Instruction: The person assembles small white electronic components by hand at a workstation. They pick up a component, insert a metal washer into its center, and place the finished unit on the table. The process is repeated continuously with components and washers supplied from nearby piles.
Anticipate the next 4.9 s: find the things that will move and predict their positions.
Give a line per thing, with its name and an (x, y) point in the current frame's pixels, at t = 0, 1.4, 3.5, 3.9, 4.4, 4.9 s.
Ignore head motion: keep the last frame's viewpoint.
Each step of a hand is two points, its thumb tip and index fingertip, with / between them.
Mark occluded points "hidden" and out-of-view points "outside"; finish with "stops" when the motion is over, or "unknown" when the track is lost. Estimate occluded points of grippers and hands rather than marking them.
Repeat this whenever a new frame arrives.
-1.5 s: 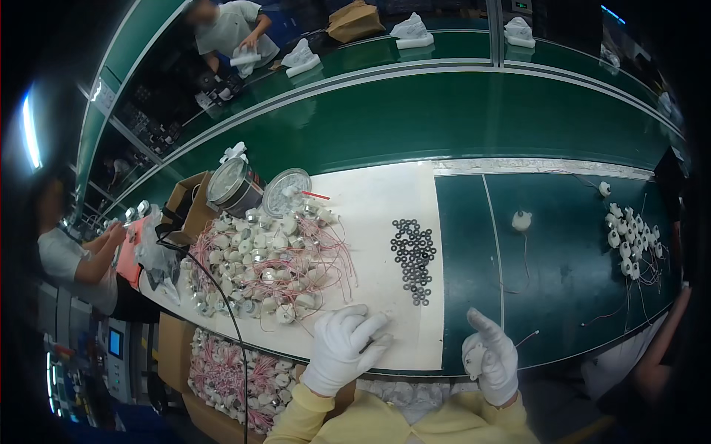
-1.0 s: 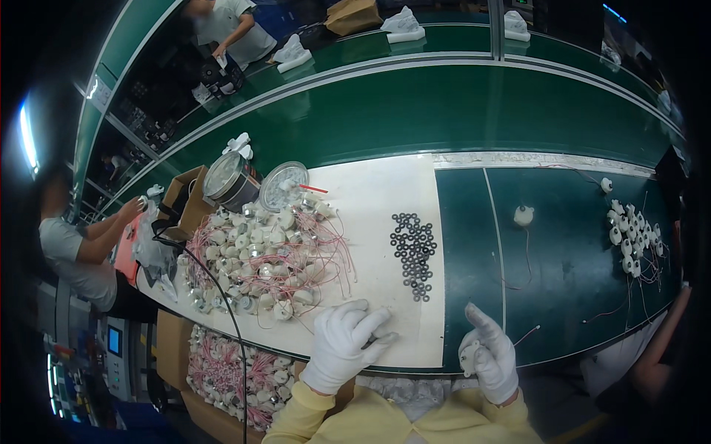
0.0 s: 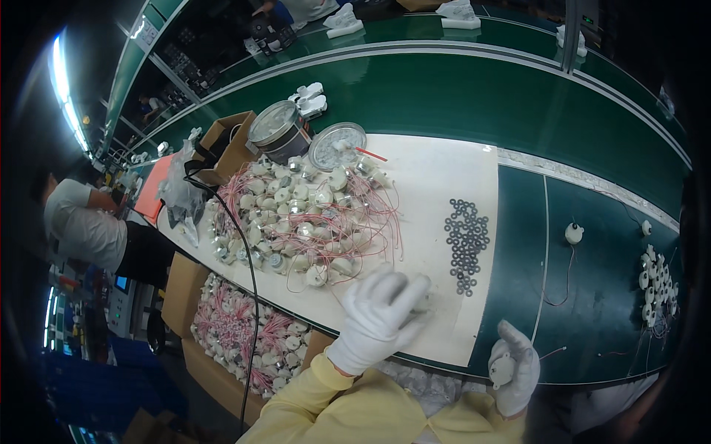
white round component with red wires: (501, 367) (489, 372) (482, 374) (472, 368) (461, 340) (520, 339)
left hand: (425, 312)/(420, 285) outside/(416, 443) (479, 316)/(477, 335) (444, 313)/(445, 312) (417, 283)/(410, 270) (415, 316)/(408, 264)
right hand: (527, 350)/(494, 327) (489, 365)/(478, 334) (485, 358)/(473, 337) (464, 355)/(464, 334) (443, 340)/(458, 325) (512, 331)/(520, 320)

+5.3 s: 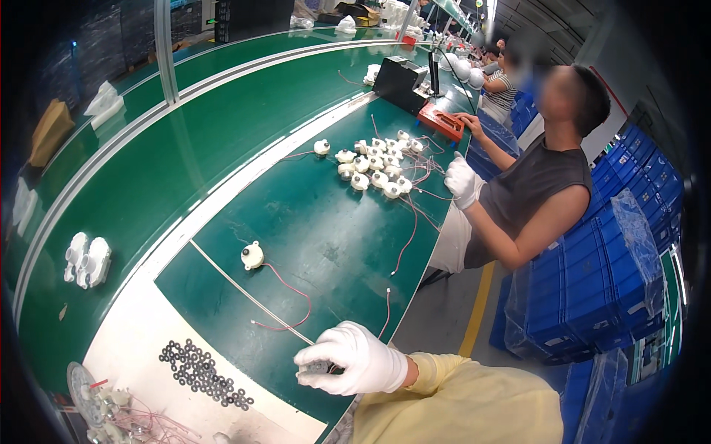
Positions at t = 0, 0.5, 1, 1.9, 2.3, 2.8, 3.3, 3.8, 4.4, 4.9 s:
white round component with red wires: (319, 367) (329, 350) (316, 343) (318, 353) (304, 371) (281, 375) (262, 376) (259, 373) (266, 368) (274, 365)
left hand: outside/(210, 426) (268, 435)/(246, 421) (262, 431)/(232, 421) (267, 430)/(262, 438) outside outside outside stops
right hand: (305, 377)/(299, 359) (316, 360)/(307, 349) (301, 360)/(294, 341) (306, 358)/(295, 350) (309, 373)/(292, 366) (291, 376)/(264, 366) (263, 366)/(237, 367) (258, 361)/(234, 360) (258, 358)/(239, 351) (264, 359)/(249, 344)

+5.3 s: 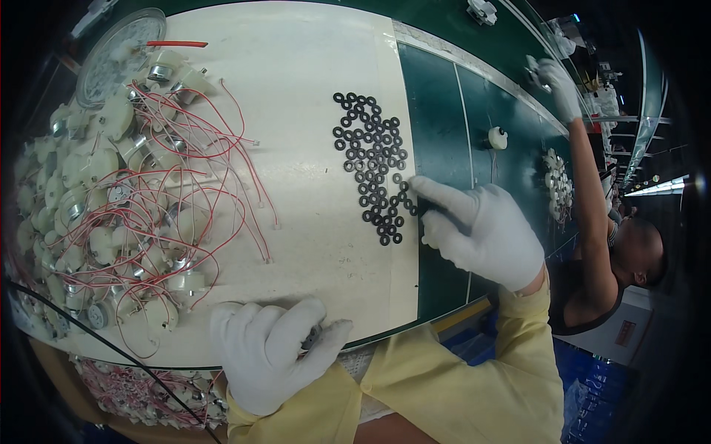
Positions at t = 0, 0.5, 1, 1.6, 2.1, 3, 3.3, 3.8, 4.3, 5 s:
white round component with red wires: (429, 235) (439, 214) (433, 218) (431, 228) (428, 228) (464, 216) (476, 188) (495, 161) stops
white round component with red wires: (309, 339) (312, 338) (312, 339) (313, 338) (310, 336) (292, 324) (285, 321) (380, 282) (454, 244) (443, 220)
left hand: (320, 325)/(312, 313) (313, 326)/(311, 313) (312, 325)/(312, 313) (315, 325)/(313, 313) (334, 319)/(313, 315) (304, 308)/(297, 303) (295, 301)/(296, 297) (394, 318)/(382, 249) (222, 288)/(208, 260) (246, 272)/(254, 250)
right hand: (436, 221)/(423, 191) (437, 222)/(436, 197) (435, 230)/(430, 196) (434, 239)/(432, 213) (431, 239)/(436, 218) (474, 210)/(488, 196) (472, 186)/(491, 169) (385, 357)/(410, 286) (434, 256)/(446, 226) (442, 200)/(437, 205)

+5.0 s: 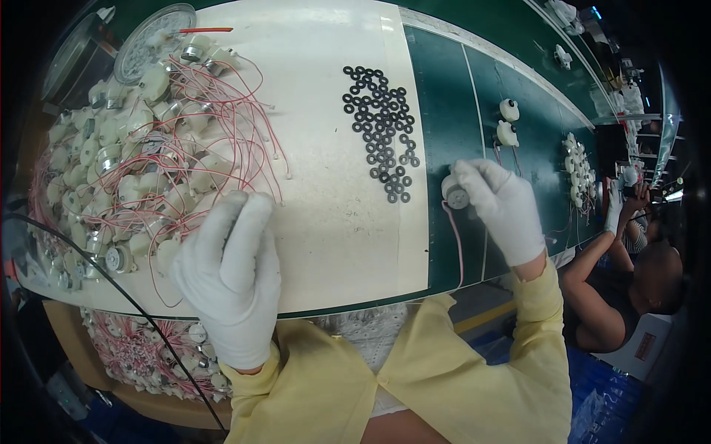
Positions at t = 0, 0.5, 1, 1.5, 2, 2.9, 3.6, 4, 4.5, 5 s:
white round component with red wires: (457, 192) (441, 202) (459, 199) (429, 200) (422, 209) (438, 217) (457, 205) (443, 213) (486, 207) (483, 208)
left hand: (258, 225)/(265, 197) (271, 223)/(282, 186) (274, 226)/(284, 187) (277, 229)/(285, 190) (276, 227)/(256, 175) (287, 228)/(246, 177) (290, 229)/(252, 179) (287, 229)/(253, 181) (282, 220)/(254, 175) (288, 225)/(267, 178)
right hand: (454, 170)/(451, 178) (444, 211)/(444, 194) (451, 213)/(463, 179) (436, 215)/(424, 178) (434, 221)/(425, 193) (448, 223)/(451, 206) (458, 217)/(450, 188) (444, 227)/(448, 203) (498, 189)/(495, 171) (463, 218)/(450, 210)

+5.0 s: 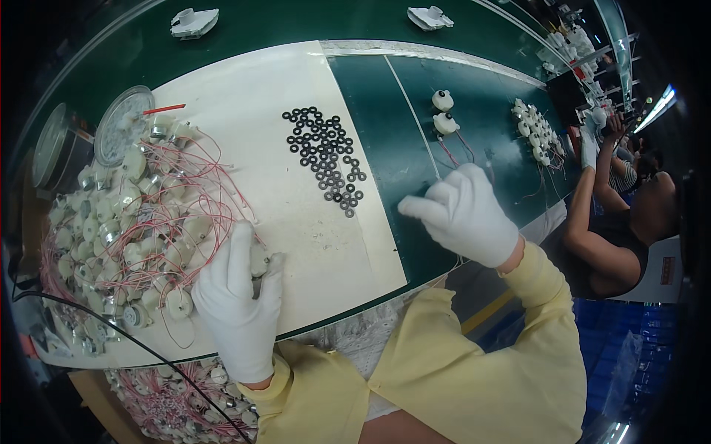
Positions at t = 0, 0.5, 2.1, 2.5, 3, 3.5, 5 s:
white round component with red wires: (441, 198) (437, 200) (427, 134) stops
white round component with red wires: (258, 260) (256, 260) hidden (441, 269) (393, 288) (402, 285) hidden
left hand: (272, 260)/(242, 224) (269, 261)/(240, 225) (406, 313)/(363, 233) (259, 189)/(228, 129) (199, 165)/(191, 157) (163, 228)/(157, 207) (254, 373)/(214, 382)
right hand: (427, 213)/(411, 210) (437, 219)/(437, 201) (357, 305)/(362, 263) (453, 291)/(414, 208) (399, 316)/(354, 255) (415, 302)/(365, 252) (449, 324)/(398, 332)

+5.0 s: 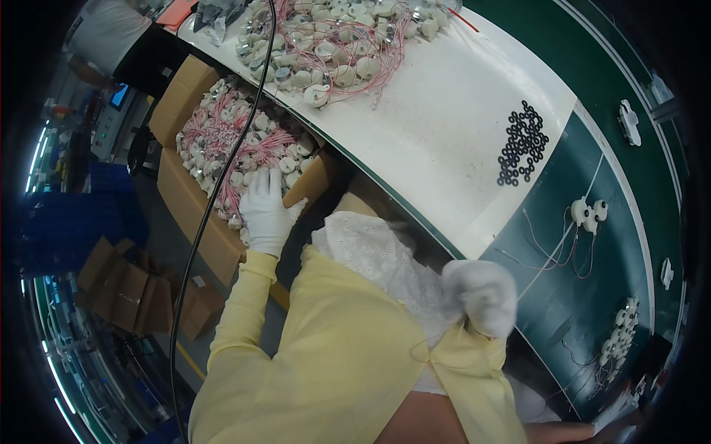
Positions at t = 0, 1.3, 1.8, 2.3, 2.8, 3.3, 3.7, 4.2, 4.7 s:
white round component with red wires: hidden hidden hidden (499, 222) (498, 224) (550, 272) (528, 309) (503, 298) (503, 282)
bunch of black metal washers: (522, 144) (522, 144) (522, 144) (522, 144) (522, 144) (522, 144) (522, 144) (521, 136) (493, 126)
left hand: (299, 202)/(276, 167) (337, 184)/(350, 149) (342, 96)/(362, 63) (423, 1)/outside (443, 45)/(448, 31) (454, 67)/(440, 59) (483, 83)/(492, 65) (535, 171)/(552, 145) (502, 155)/(524, 129)
right hand: (469, 313)/(445, 267) (419, 208)/(420, 220) (483, 288)/(483, 291) (487, 224)/(508, 221) (485, 224)/(506, 219) (573, 249)/(547, 237) (557, 293)/(530, 279) (532, 285)/(509, 268) (529, 275)/(510, 257)

